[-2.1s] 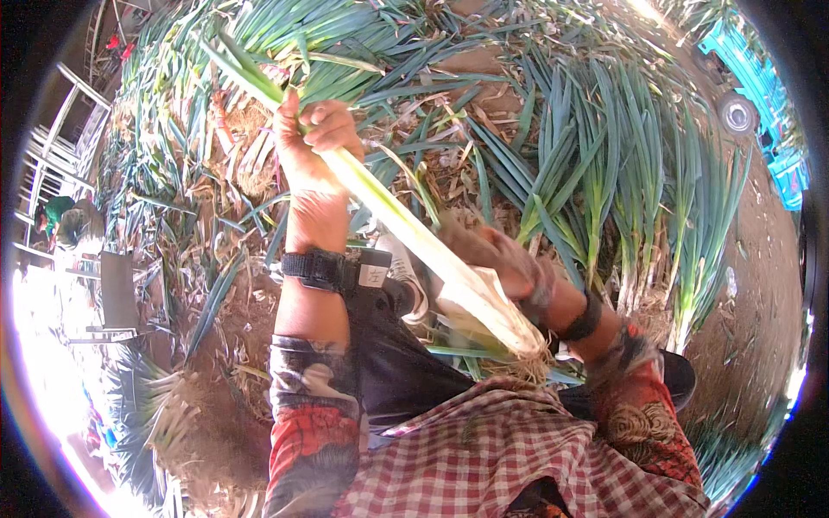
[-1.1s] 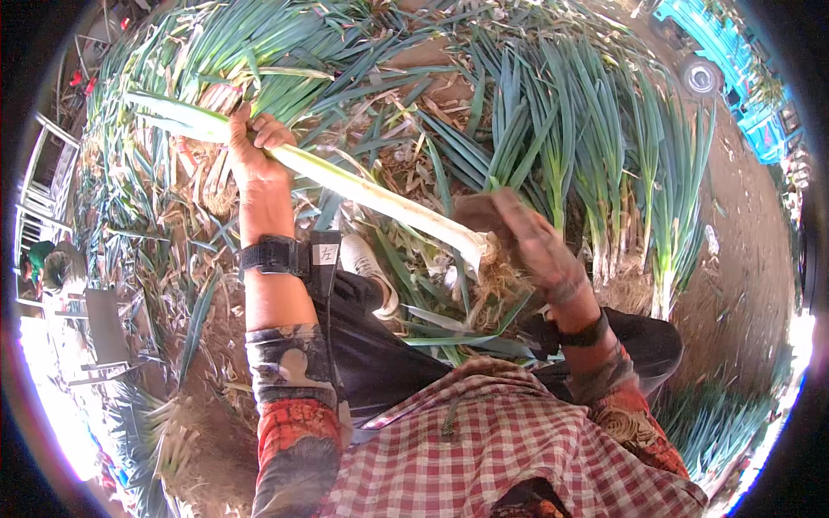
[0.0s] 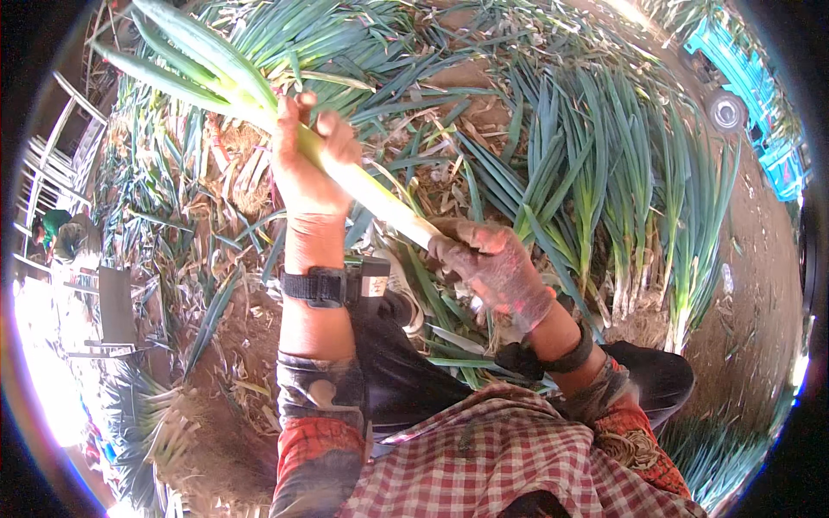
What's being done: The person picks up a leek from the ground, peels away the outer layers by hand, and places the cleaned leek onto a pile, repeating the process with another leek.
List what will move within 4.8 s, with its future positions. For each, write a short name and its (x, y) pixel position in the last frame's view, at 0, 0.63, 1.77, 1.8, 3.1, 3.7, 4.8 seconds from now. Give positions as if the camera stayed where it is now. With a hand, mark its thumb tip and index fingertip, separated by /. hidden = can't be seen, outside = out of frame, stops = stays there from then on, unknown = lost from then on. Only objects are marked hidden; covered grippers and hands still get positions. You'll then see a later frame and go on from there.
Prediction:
slender leek with white stalk: (311, 145) (296, 145) (302, 135) (301, 136) (290, 159) (289, 184) (370, 245)
leek with long, slightly bent stalk: (526, 220) (526, 220) (526, 220) (526, 220) (526, 220) (526, 220) (508, 222)
left hand: (280, 98)/(300, 102) (274, 113)/(299, 124) (309, 109)/(323, 121) (308, 109)/(324, 123) (263, 128)/(281, 145) (254, 170)/(238, 165) (428, 184)/(429, 183)
right hand: (435, 257)/(432, 248) (430, 247)/(440, 235) (427, 220)/(435, 206) (426, 220)/(434, 207) (468, 258)/(469, 269) (400, 283)/(396, 257) (496, 232)/(498, 231)

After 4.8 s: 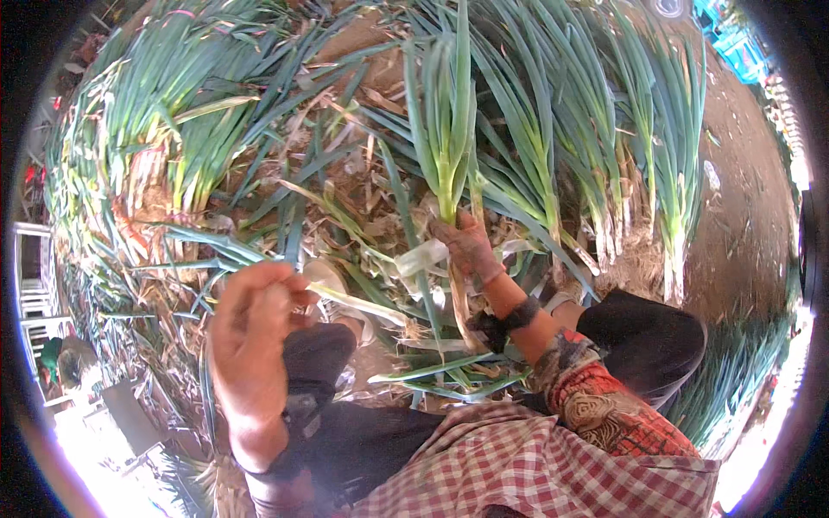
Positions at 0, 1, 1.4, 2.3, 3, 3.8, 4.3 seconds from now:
leek with long, slightly bent stalk: (448, 201) (248, 238) (264, 222) (274, 174) (344, 71) (263, 156) (275, 161)
left hand: (275, 288)/(284, 270) (177, 240)/(194, 212) (200, 221)/(221, 195) (258, 239)/(239, 216) (465, 362)/(470, 353) (215, 248)/(271, 237) (228, 266)/(289, 256)
right hand: (435, 222)/(438, 217) (422, 341)/(420, 330) (422, 414)/(401, 381) (413, 365)/(411, 333) (446, 302)/(450, 282) (397, 412)/(383, 380) (404, 401)/(398, 368)

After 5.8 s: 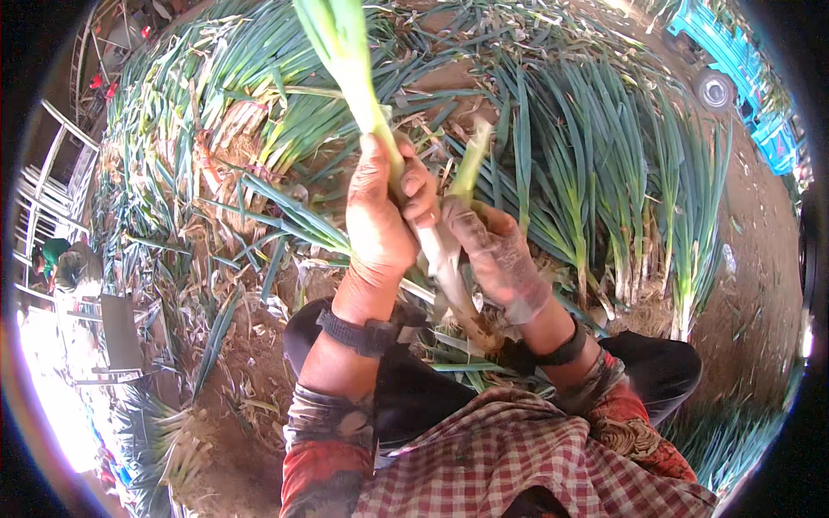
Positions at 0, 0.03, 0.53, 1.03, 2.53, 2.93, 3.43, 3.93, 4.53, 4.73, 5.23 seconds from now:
leek with long, slightly bent stalk: (373, 127) (368, 124) (332, 135) (266, 144) (325, 128) (335, 129) (334, 133) (380, 147) (357, 158) (331, 160) (333, 172)
left hand: (358, 134)/(403, 150) (354, 133)/(400, 149) (315, 142)/(368, 146) (259, 157)/(306, 151) (357, 132)/(358, 135) (371, 137)/(369, 139) (367, 135)/(371, 139) (402, 147)/(406, 151) (369, 135)/(367, 139) (337, 132)/(338, 137) (342, 147)/(345, 152)
right hand: (447, 219)/(430, 218) (453, 221)/(437, 217) (506, 242)/(497, 243) (510, 300)/(511, 291) (430, 256)/(445, 244) (433, 255)/(441, 246) (433, 245)/(446, 234) (451, 288)/(454, 271) (530, 329)/(542, 321) (543, 349)/(554, 317) (480, 314)/(505, 312)

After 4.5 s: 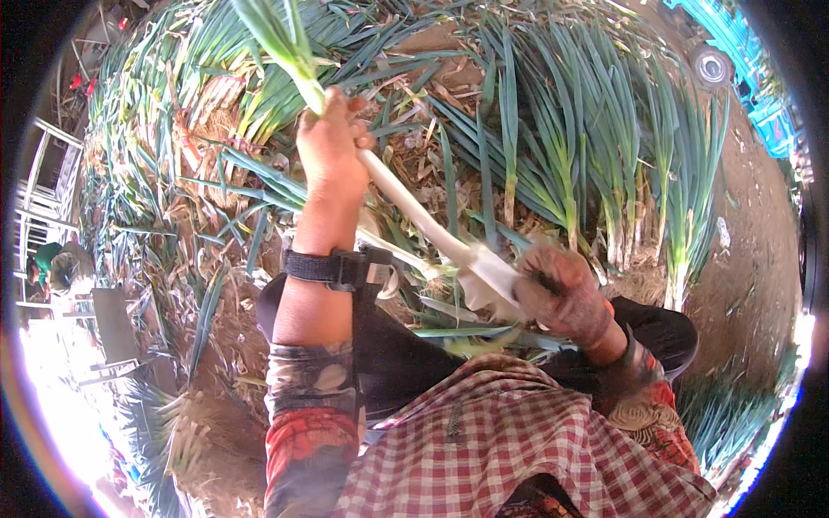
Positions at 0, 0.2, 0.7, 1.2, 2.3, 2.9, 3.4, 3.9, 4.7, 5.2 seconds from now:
leek with long, slightly bent stalk: (332, 119) (307, 123) (312, 135) (280, 145) (341, 194) stops
thick leek with broad fan of leaves: (510, 184) (510, 184) (510, 184) (510, 184) (510, 184) (462, 132) (398, 110) (457, 54) (412, 85) (491, 58)
left hand: (337, 92)/(336, 96) (304, 92)/(306, 97) (311, 107)/(315, 112) (274, 110)/(278, 114) (329, 132)/(313, 120) (424, 134)/(416, 138) (376, 98)/(401, 98) (502, 193)/(505, 199) (412, 103)/(399, 99) (478, 142)/(488, 101)
right hand: (514, 291)/(528, 283) (531, 314)/(542, 279) (460, 275)/(488, 274) (498, 256)/(513, 214) (494, 221)/(507, 229) (475, 233)/(475, 222) (444, 278)/(439, 276) (487, 252)/(481, 233) (467, 240)/(479, 228) (507, 200)/(504, 194)

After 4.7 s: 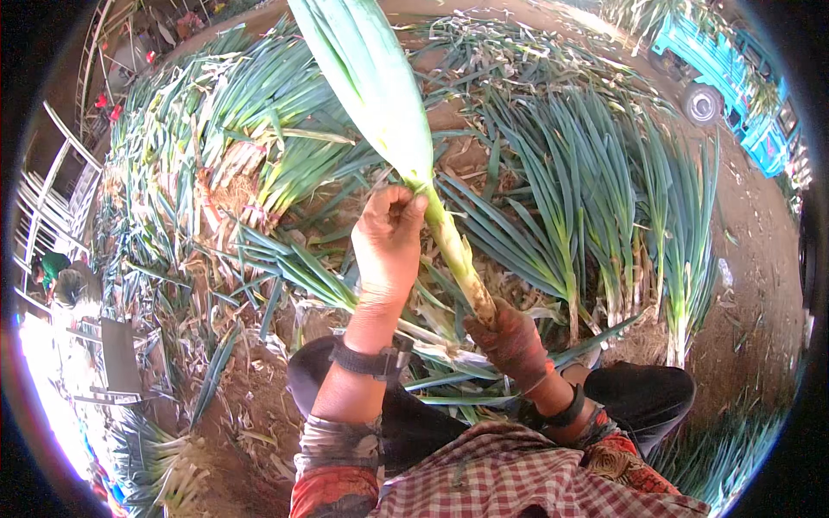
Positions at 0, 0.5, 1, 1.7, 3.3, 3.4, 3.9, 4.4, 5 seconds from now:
thick leek with broad fan of leaves: (422, 185) (492, 155) (482, 134) (453, 178) (445, 154) (435, 144) (375, 185) (336, 191) (336, 208)
left hand: (423, 207)/(411, 202) (479, 240)/(487, 206) (545, 357)/(561, 351) (464, 218)/(469, 207) (459, 229)/(474, 243) (471, 277)/(476, 276) (407, 183)/(406, 199) (353, 168)/(353, 181) (331, 175)/(337, 195)
right hand: (469, 323)/(480, 312) (505, 287)/(503, 281) (509, 257)/(517, 257) (499, 304)/(496, 311) (513, 290)/(475, 288) (490, 295)/(470, 291) (470, 301)/(475, 278) (547, 389)/(538, 363) (480, 323)/(484, 337)

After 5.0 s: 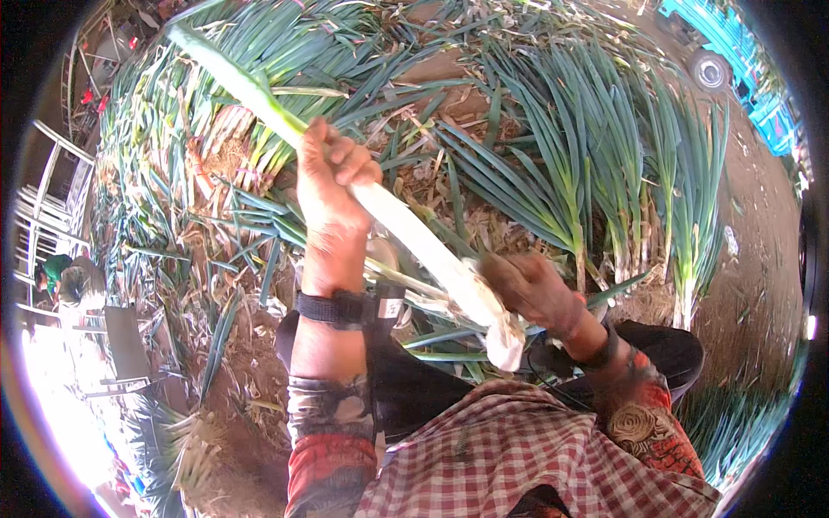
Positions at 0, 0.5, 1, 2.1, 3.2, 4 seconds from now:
thick leek with broad fan of leaves: (324, 155) (300, 165) (253, 172) (270, 168) (291, 158) (266, 163)
left hand: (315, 119)/(323, 140) (286, 121)/(291, 144) (217, 136)/(230, 157) (253, 149)/(280, 173) (302, 122)/(310, 144) (282, 135)/(276, 146)
right hand: (484, 273)/(488, 289) (540, 314)/(562, 260) (538, 324)/(541, 309) (419, 234)/(414, 232) (429, 276)/(434, 261) (424, 239)/(427, 211)

